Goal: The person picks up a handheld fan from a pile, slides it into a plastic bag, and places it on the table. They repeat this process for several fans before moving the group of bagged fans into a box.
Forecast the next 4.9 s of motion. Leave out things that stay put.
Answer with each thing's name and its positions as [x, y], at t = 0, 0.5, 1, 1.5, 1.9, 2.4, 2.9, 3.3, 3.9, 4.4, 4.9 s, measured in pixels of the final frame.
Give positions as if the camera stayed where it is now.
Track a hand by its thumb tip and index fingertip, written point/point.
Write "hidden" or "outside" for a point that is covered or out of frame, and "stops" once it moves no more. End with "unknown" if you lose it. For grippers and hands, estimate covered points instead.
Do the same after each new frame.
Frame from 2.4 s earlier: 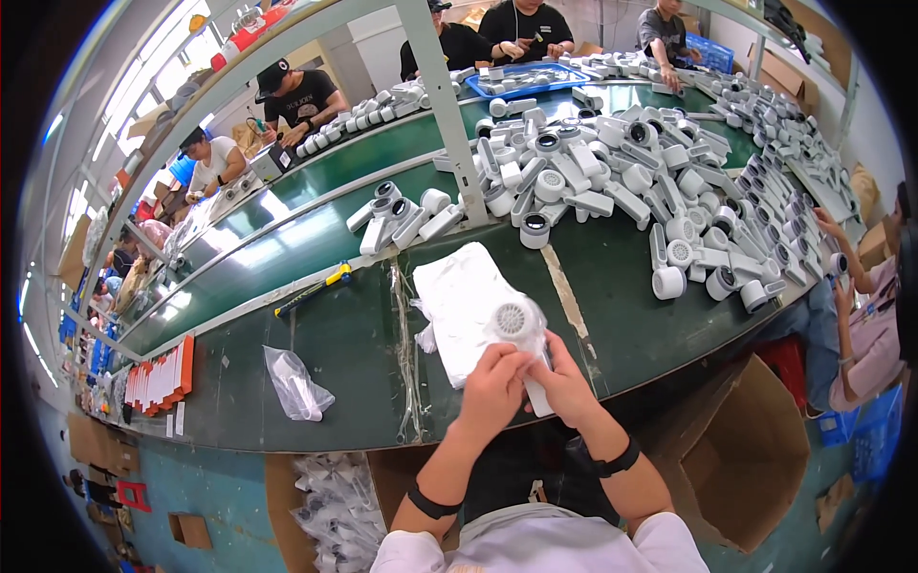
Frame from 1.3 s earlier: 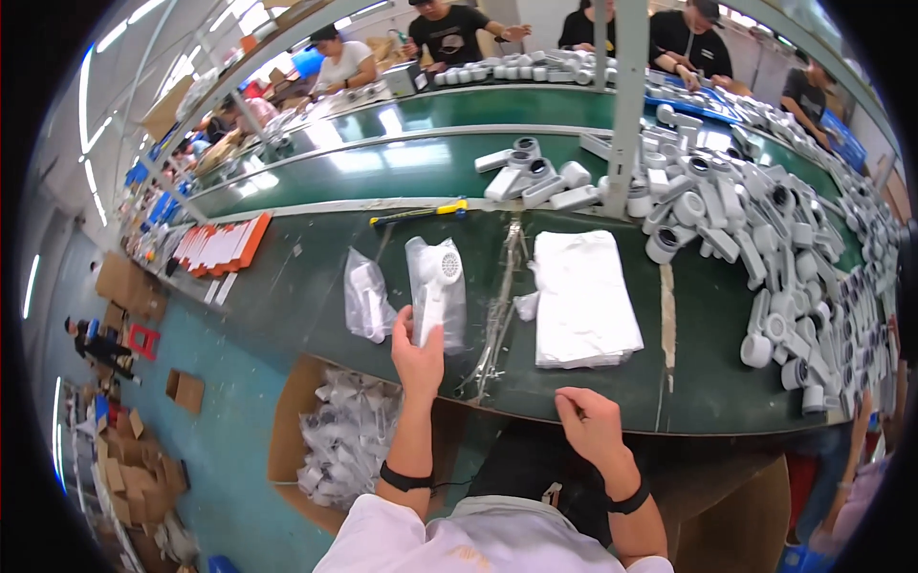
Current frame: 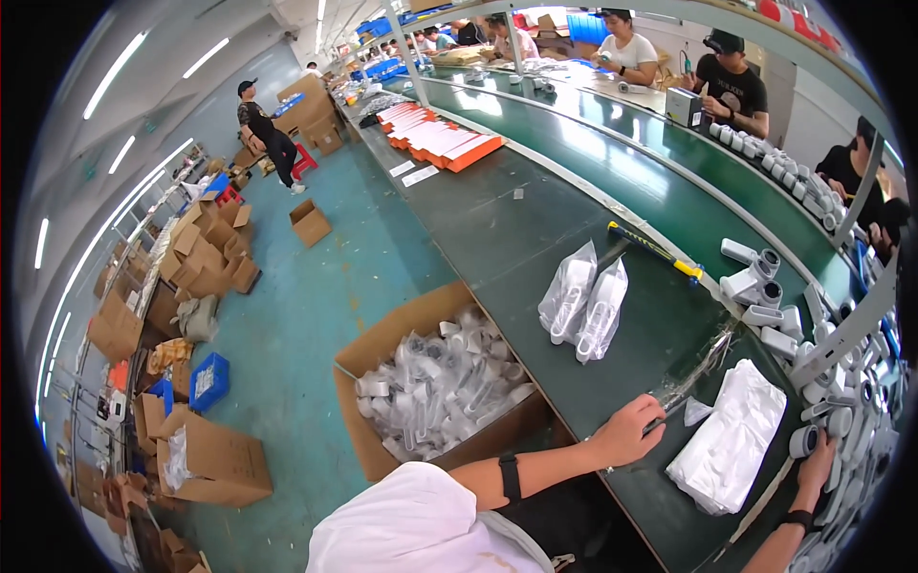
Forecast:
white handheld fan: [808, 438] [800, 473] [740, 557] [721, 546] [690, 536] [713, 507] [717, 504] [717, 503] [716, 506] [730, 498] [746, 491]
clear plastic bag: hidden hidden [737, 438] [737, 439] [737, 449] [725, 453] [724, 455] [719, 457] [724, 469] [744, 467] [745, 479]
left hand: [659, 427]/[660, 416] [654, 422]/[656, 410] [706, 484]/[712, 473] [721, 469]/[722, 463] [734, 468]/[737, 462] [720, 458]/[724, 455] [723, 445]/[724, 446] [723, 448]/[725, 448] [726, 472]/[729, 474] [723, 467]/[722, 469] [691, 512]/[698, 507]
right hand: [814, 459]/[823, 426] [777, 497]/[786, 482] [706, 558]/[717, 546] [692, 547]/[703, 534] [670, 552]/[723, 519] [699, 524]/[743, 480] [702, 519]/[733, 475] [705, 518]/[734, 469] [706, 503]/[734, 477] [724, 502]/[736, 479] [735, 492]/[753, 479]

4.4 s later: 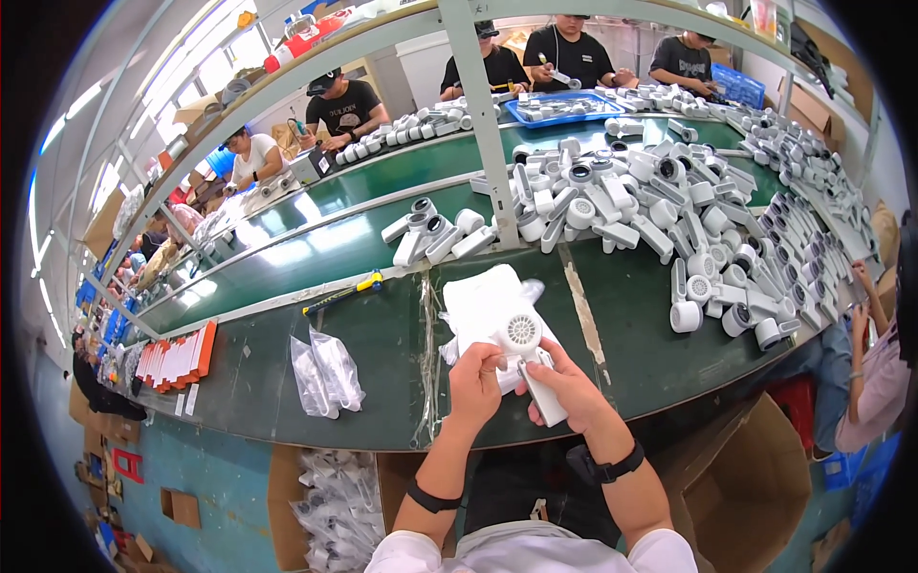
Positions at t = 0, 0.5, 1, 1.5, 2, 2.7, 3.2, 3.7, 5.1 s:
white handheld fan: [528, 358] [536, 340] [526, 337] [497, 335] [532, 333] [523, 336] [475, 360] [281, 394] [303, 375]
clear plastic bag: [516, 332] [534, 333] [524, 332] [500, 333] [529, 332] [516, 340] [465, 360] [287, 394] [303, 375]
white handheld fan: [683, 304] [683, 304] [683, 304] [683, 304] [683, 304] [683, 304] [683, 304] [683, 304] [655, 318]
left hand: [495, 353]/[498, 354] [527, 394]/[528, 386] [520, 371]/[524, 350] [484, 367]/[497, 348] [509, 374]/[511, 355] [481, 392]/[480, 388] [480, 381]/[493, 368] [307, 411]/[294, 405] [506, 369]/[501, 356]
right hand: [531, 364]/[533, 340] [537, 348]/[547, 324] [543, 346]/[541, 343] [553, 381]/[550, 370] [526, 372]/[522, 363] [530, 361]/[516, 374] [508, 380]/[509, 402] [513, 409]/[511, 411] [653, 312]/[657, 294]

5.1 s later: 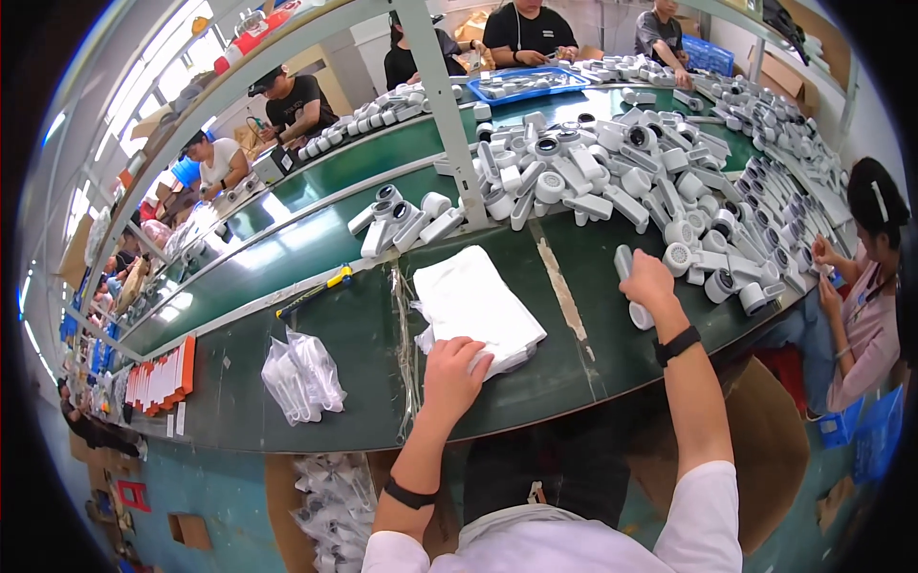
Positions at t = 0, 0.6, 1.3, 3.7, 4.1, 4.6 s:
white handheld fan: [634, 291] [609, 294] [606, 336] [547, 305] [531, 316] [491, 325]
clear plastic bag: [479, 308] [479, 308] [479, 311] [535, 298] [530, 311] [498, 319]
left hand: [485, 356]/[478, 343] [489, 340]/[483, 334] [485, 339]/[482, 335] [527, 373]/[530, 358] [509, 352]/[503, 327] [486, 352]/[504, 338]
right hand: [631, 284]/[635, 265] [602, 315]/[619, 298] [600, 375]/[592, 338] [555, 314]/[548, 301] [545, 321]/[539, 306] [551, 331]/[549, 321]

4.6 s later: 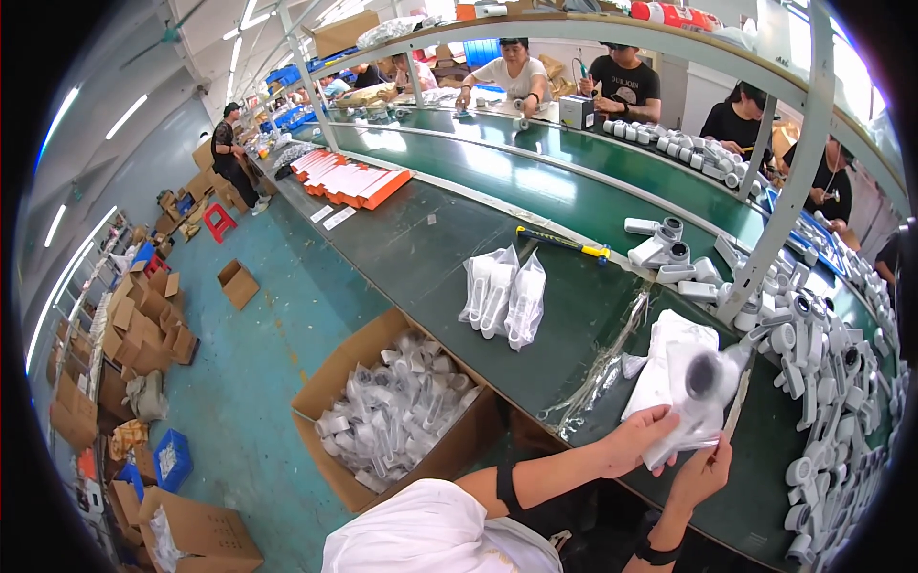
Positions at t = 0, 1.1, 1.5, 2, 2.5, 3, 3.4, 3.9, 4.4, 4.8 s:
white handheld fan: [691, 400] [678, 393] [695, 398] [612, 337] [431, 284] [470, 283] stops
clear plastic bag: [696, 400] [680, 387] [697, 392] [615, 344] [432, 284] [470, 283] stops
white handheld fan: [802, 548] [802, 548] [802, 548] [802, 548] [802, 548] [802, 548] [802, 548] [794, 551] [798, 537] [729, 482]
left hand: [677, 416]/[689, 417] [671, 403]/[669, 383] [681, 420]/[680, 390] [614, 368]/[596, 333] [425, 289]/[415, 293] [458, 287]/[453, 275] [553, 362]/[564, 346] [554, 379]/[561, 365] [616, 409]/[627, 396] [658, 412]/[658, 407]
right hand: [711, 441]/[715, 432] [666, 441]/[675, 440] [684, 443]/[692, 424] [643, 452]/[651, 457] [627, 460]/[628, 463] [655, 465]/[658, 465] [790, 520]/[804, 516] [786, 565]/[801, 548] [786, 548]/[799, 536] [723, 488]/[726, 482]

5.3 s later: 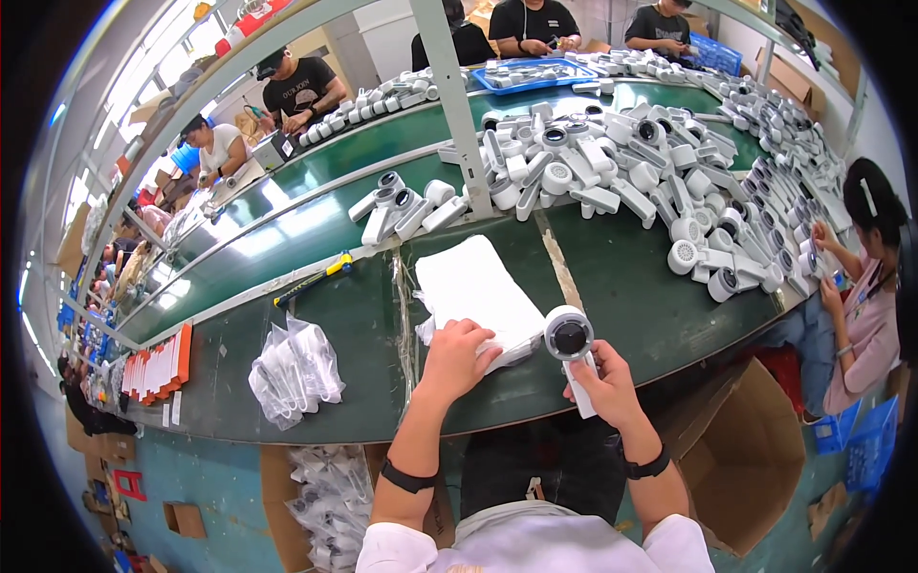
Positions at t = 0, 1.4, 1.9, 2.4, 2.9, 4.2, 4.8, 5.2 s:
white handheld fan: [574, 352] [580, 358] [564, 330] [547, 310] [553, 357] [515, 282] [468, 286] [415, 311]
clear plastic bag: [479, 301] [480, 303] [478, 303] [475, 307] [477, 306] [511, 291] [469, 292] [427, 312]
left hand: [493, 348]/[490, 335] [500, 354]/[495, 349] [490, 337]/[490, 336] [468, 308]/[466, 309] [486, 312]/[483, 309] [509, 337]/[508, 335] [462, 305]/[476, 292] [406, 319]/[437, 308]
right hand: [572, 360]/[571, 352] [577, 367]/[577, 360] [535, 354]/[555, 330] [526, 333]/[549, 314] [559, 358]/[560, 335] [521, 306]/[527, 282] [487, 305]/[485, 283] [497, 347]/[499, 339]

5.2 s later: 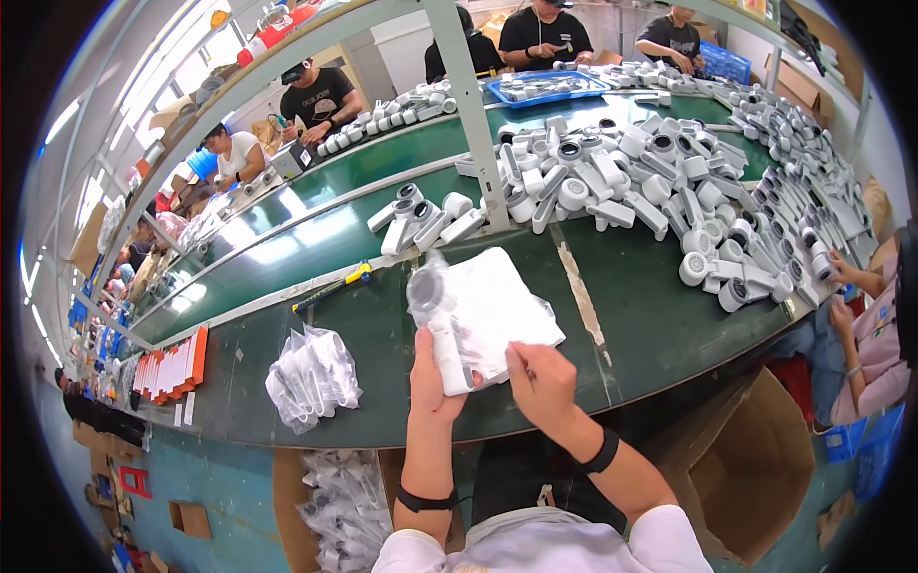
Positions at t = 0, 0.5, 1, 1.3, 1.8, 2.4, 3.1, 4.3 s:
white handheld fan: [436, 319] [426, 323] [432, 322] [432, 328] [360, 366] stops
clear plastic bag: [448, 321] [435, 324] [429, 322] [432, 328] [363, 369] stops
white handheld fan: hidden [676, 247] [676, 247] [676, 247] [634, 278] [635, 283] [591, 321] [561, 390]
left hand: [427, 328]/[456, 317] [444, 343]/[442, 324] [452, 347]/[432, 330] [439, 345]/[431, 328] [358, 374]/[338, 360] [468, 369]/[450, 348] [509, 342]/[512, 336] [524, 331]/[528, 328]
right hand: [514, 355]/[516, 348] [525, 375]/[529, 367] [476, 361]/[487, 348] [471, 376]/[480, 373] [643, 283]/[635, 255] [649, 284]/[632, 264] [550, 348]/[561, 332] [573, 413]/[574, 347]

